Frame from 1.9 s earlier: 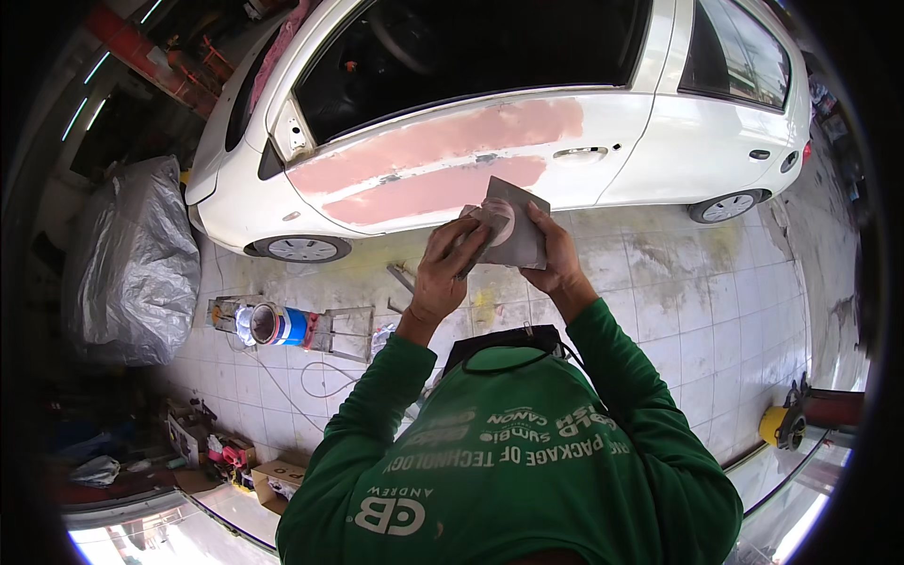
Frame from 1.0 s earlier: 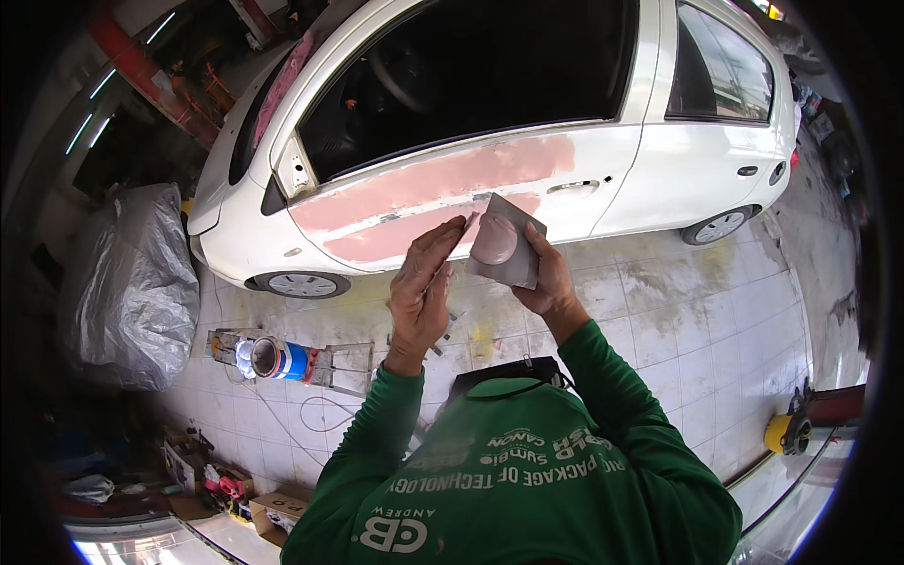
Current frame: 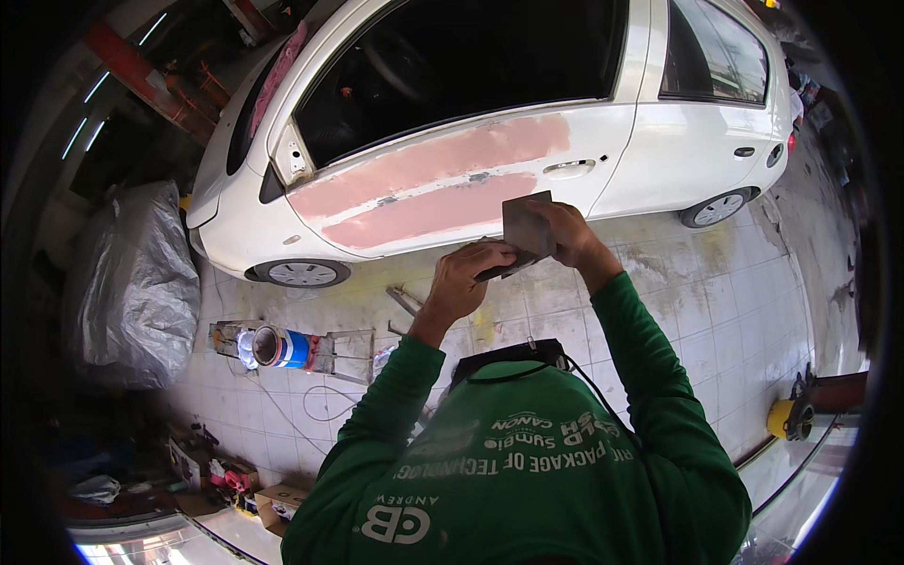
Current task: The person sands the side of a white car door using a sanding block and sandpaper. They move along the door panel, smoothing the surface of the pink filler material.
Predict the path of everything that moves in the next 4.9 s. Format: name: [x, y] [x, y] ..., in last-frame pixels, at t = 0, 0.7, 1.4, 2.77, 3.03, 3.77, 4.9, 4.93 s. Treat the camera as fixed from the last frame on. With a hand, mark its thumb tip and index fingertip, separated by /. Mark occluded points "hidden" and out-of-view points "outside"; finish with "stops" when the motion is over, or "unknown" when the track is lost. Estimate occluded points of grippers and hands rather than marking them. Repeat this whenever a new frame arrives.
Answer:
flat metal putty spreader: [528, 225] [517, 241] [534, 227] [527, 235] [551, 188] [542, 233] stops
flat metal putty spreader: [506, 264] [456, 242] [475, 276] [478, 240] [467, 247] [521, 259] stops
left hand: [485, 267]/[508, 257] [440, 259]/[458, 233] [457, 289]/[481, 276] [467, 259]/[486, 235] [451, 254]/[455, 230] [508, 266]/[525, 242] [511, 298]/[528, 269] [500, 285]/[517, 257]
right hand: [533, 212]/[521, 204] [545, 217]/[508, 213] [553, 207]/[531, 207] [555, 210]/[517, 207] [577, 195]/[556, 181] [553, 227]/[522, 225] [556, 218]/[523, 215] [556, 219]/[522, 216]

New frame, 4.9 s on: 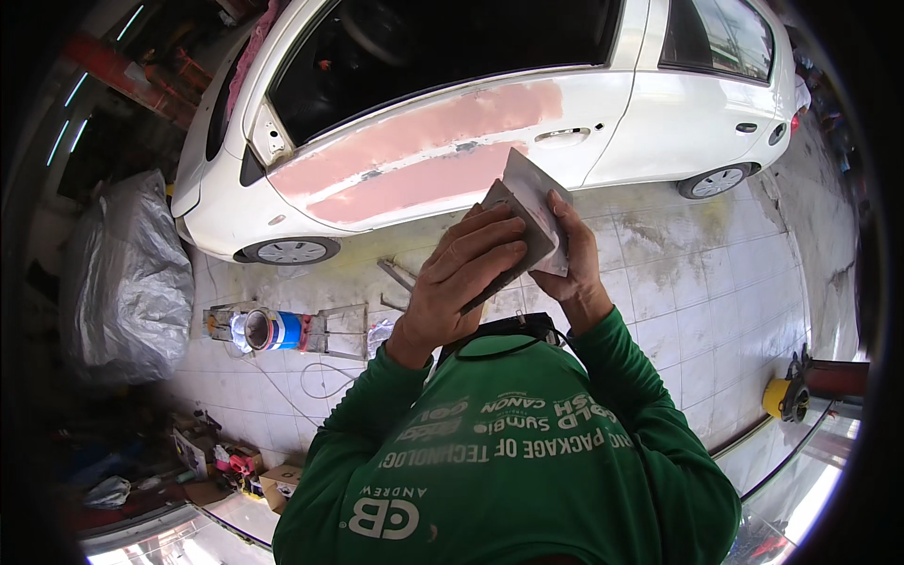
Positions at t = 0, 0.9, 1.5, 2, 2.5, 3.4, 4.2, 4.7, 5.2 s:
flat metal putty spreader: [541, 205] [542, 207] [541, 215] [563, 206] [556, 210] [516, 211] [523, 218] [527, 209] [508, 200]
flat metal putty spreader: [508, 243] [479, 249] [478, 220] [484, 253] [494, 279] [459, 207] [459, 260] [454, 261] [462, 217]
left hand: [492, 270]/[512, 241] [470, 264]/[506, 256] [456, 237]/[487, 215] [488, 267]/[516, 259] [468, 280]/[491, 273] [458, 233]/[484, 208] [464, 268]/[491, 261] [442, 271]/[462, 260] [461, 232]/[490, 218]
right hand: [556, 194]/[519, 189] [563, 186]/[536, 186] [575, 188]/[528, 185] [584, 190]/[557, 187] [584, 191]/[550, 184] [545, 186]/[508, 179] [541, 195]/[517, 198] [561, 181]/[518, 181] [519, 174]/[501, 185]

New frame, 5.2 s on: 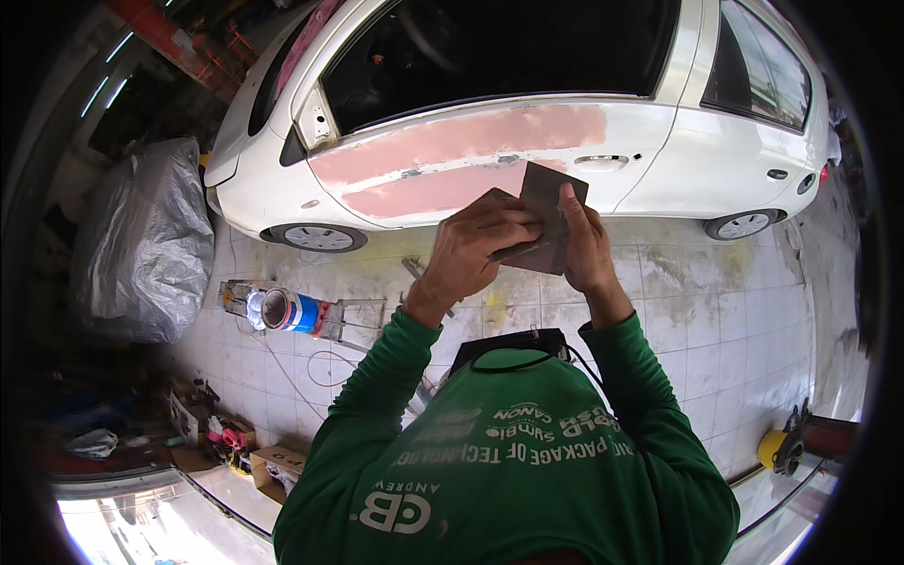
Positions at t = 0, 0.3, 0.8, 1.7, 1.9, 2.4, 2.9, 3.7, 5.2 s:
flat metal putty spreader: [548, 216] [560, 207] [555, 198] [560, 190] [562, 190] [546, 221] [565, 217] [576, 220] [578, 218]
flat metal putty spreader: [504, 226] [492, 238] [469, 233] [522, 270] [522, 271] [521, 216] [517, 252] [527, 240] [550, 245]
left hand: [501, 240]/[531, 230] [476, 254]/[508, 243] [452, 250]/[467, 233] [511, 246]/[524, 210] [507, 247]/[521, 208] [512, 229]/[538, 220] [521, 267]/[529, 251] [530, 249]/[553, 247] [532, 259]/[557, 239]
right hand: [562, 192]/[542, 201] [591, 184]/[556, 180] [616, 203]/[557, 173] [570, 261]/[547, 196] [566, 255]/[550, 206] [557, 206]/[548, 189] [597, 199]/[560, 186] [591, 194]/[568, 196] [603, 205]/[569, 195]

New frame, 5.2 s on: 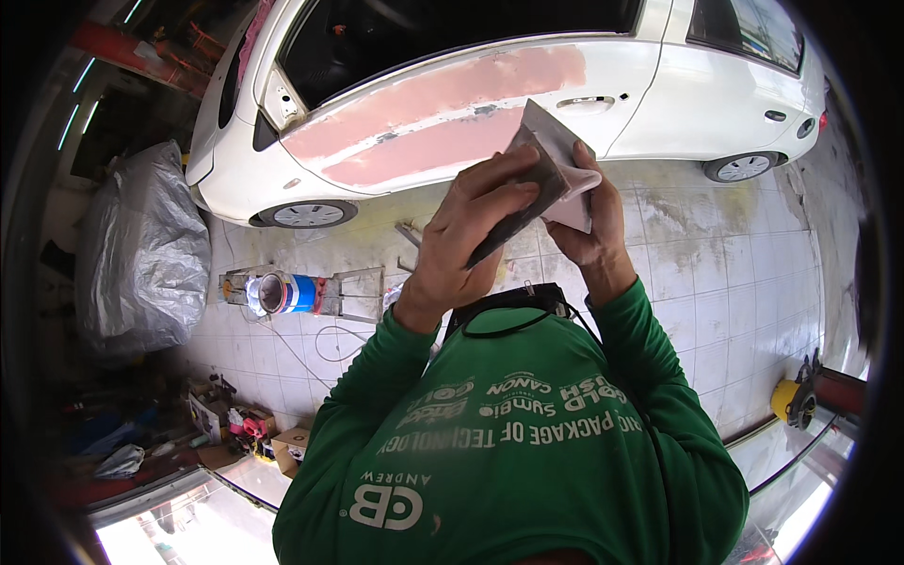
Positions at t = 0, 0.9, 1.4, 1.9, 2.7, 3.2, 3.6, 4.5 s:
flat metal putty spreader: [557, 162] [524, 182] [551, 191] [555, 163] [558, 177] [541, 175] [561, 164] [549, 172]
flat metal putty spreader: [520, 195] [472, 199] [517, 201] [446, 163] [490, 230] [501, 170] [523, 221] [494, 195]
left hand: [503, 212]/[525, 187] [465, 199]/[468, 173] [501, 217]/[523, 193] [427, 176]/[453, 154] [484, 233]/[502, 221] [489, 186]/[521, 173] [520, 241]/[538, 213] [488, 213]/[521, 202]
right hand: [583, 146]/[544, 139] [540, 193]/[525, 171] [574, 170]/[535, 166] [577, 134]/[546, 143] [589, 151]/[548, 142] [560, 149]/[539, 154] [586, 150]/[549, 144] [555, 156]/[537, 149]

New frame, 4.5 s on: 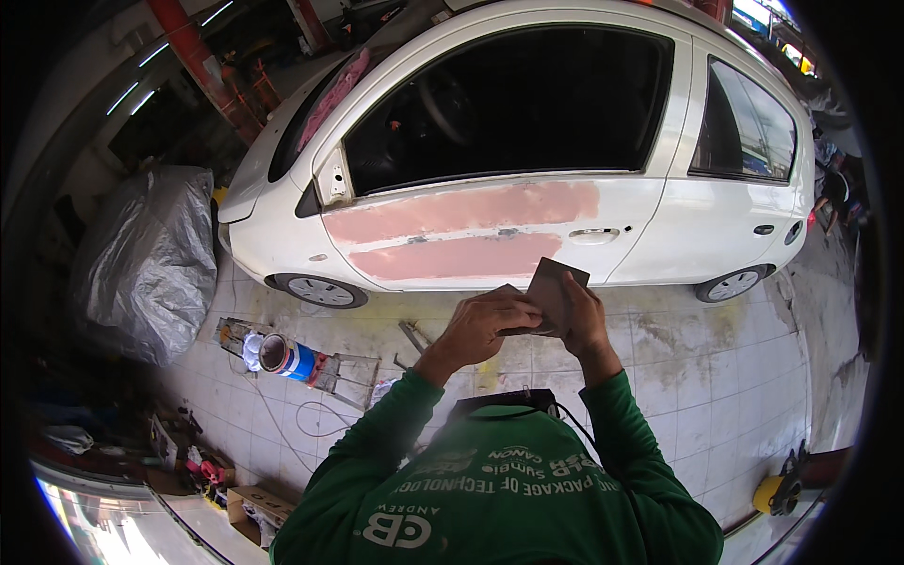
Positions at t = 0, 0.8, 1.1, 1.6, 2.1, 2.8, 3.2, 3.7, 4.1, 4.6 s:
flat metal putty spreader: [555, 295] [564, 296] [549, 296] [564, 308] [584, 300] [578, 290] [582, 293] [578, 294] [561, 299] [584, 275]
flat metal putty spreader: [511, 309] [496, 293] [524, 297] [539, 301] [517, 274] [551, 297] [494, 287] [525, 322] [512, 298] [487, 274]
left hand: [504, 323]/[533, 317] [483, 297]/[513, 281] [506, 305]/[537, 297] [518, 314]/[546, 296] [505, 285]/[532, 268] [535, 314]/[561, 302] [482, 294]/[507, 282] [512, 328]/[543, 328] [500, 318]/[525, 308] [479, 286]/[485, 272]
right hand: [563, 282]/[548, 275] [594, 275]/[557, 269] [563, 274]/[545, 279] [592, 288]/[557, 280] [620, 276]/[581, 270] [601, 277]/[571, 262] [620, 276]/[579, 262] [600, 277]/[581, 276] [592, 281]/[563, 273] [611, 268]/[593, 254]

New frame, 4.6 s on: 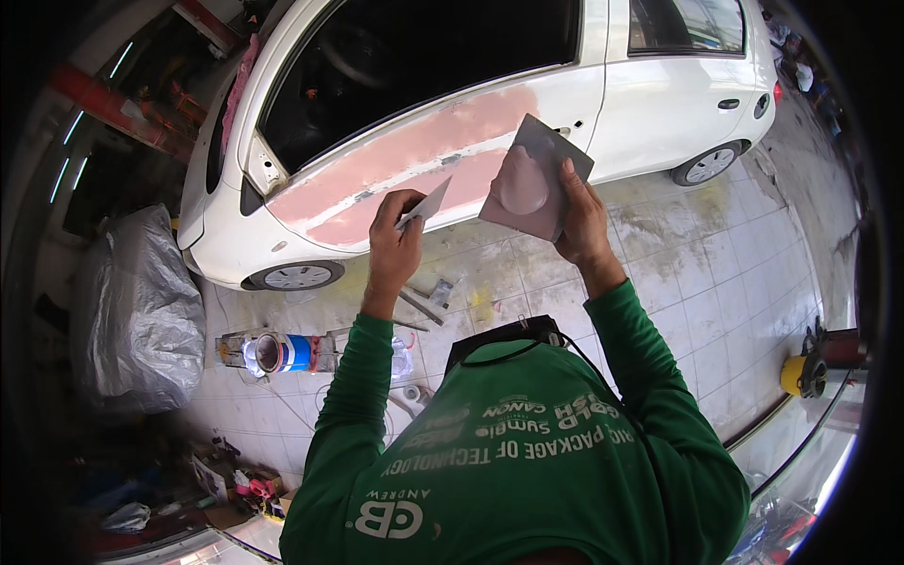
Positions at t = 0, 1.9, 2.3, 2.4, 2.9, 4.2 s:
flat metal putty spreader: [535, 179] [545, 189] [518, 157] [518, 146] [570, 88] [574, 75]
flat metal putty spreader: [425, 206] [504, 233] [479, 193] [439, 190] [523, 86] [524, 67]
left hand: [422, 221]/[423, 204] [508, 242]/[527, 227] [467, 210]/[475, 181] [450, 205]/[440, 181] [476, 119]/[439, 129] [533, 168]/[517, 164]
right hand: [562, 165]/[540, 155] [553, 170]/[540, 173] [525, 127]/[494, 142] [525, 117]/[499, 135] [570, 67]/[552, 81] [578, 51]/[556, 59]

